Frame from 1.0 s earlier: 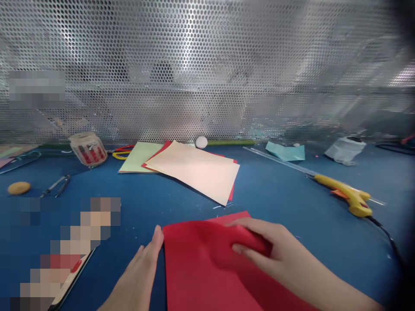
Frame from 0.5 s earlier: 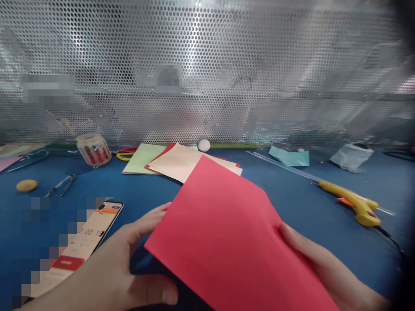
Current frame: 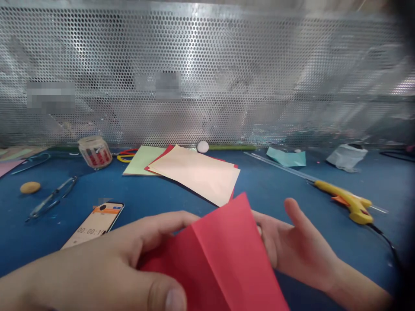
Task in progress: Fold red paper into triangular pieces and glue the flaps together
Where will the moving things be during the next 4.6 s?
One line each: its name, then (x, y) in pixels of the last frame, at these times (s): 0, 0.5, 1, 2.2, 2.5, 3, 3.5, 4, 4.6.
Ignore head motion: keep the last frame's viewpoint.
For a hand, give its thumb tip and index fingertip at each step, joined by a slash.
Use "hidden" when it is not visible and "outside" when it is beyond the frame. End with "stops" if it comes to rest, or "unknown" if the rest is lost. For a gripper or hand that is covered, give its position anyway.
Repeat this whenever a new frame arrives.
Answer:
red paper piece: (178, 263) (163, 258) (161, 261) (158, 261) (158, 264) (158, 263) (157, 252) (158, 249) (160, 253)
red paper piece: (240, 259) (237, 268) (241, 273) (242, 277) (242, 277) (246, 279) (239, 266) (243, 266) (253, 270)
left hand: (207, 300)/(219, 237) (183, 293)/(185, 239) (192, 307)/(190, 235) outside/(196, 240) outside/(196, 238) outside/(204, 259) outside/(192, 232) outside/(201, 245) outside/(213, 273)
right hand: (271, 199)/(233, 220) (233, 227)/(228, 211) (241, 235)/(229, 227) (244, 243)/(232, 228) (245, 246)/(234, 233) (251, 249)/(241, 236) (248, 249)/(238, 235) (253, 252)/(244, 240) (265, 261)/(254, 246)

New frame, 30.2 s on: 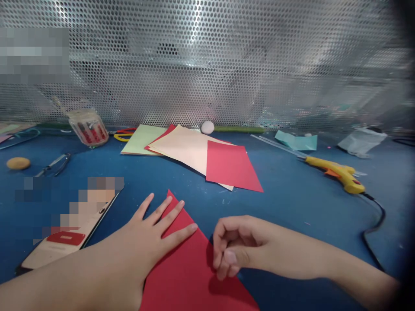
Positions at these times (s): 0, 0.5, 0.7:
red paper piece: (189, 272) (188, 266) (191, 264)
left hand: (167, 299)/(197, 227) (154, 308)/(201, 256) (182, 302)/(184, 273)

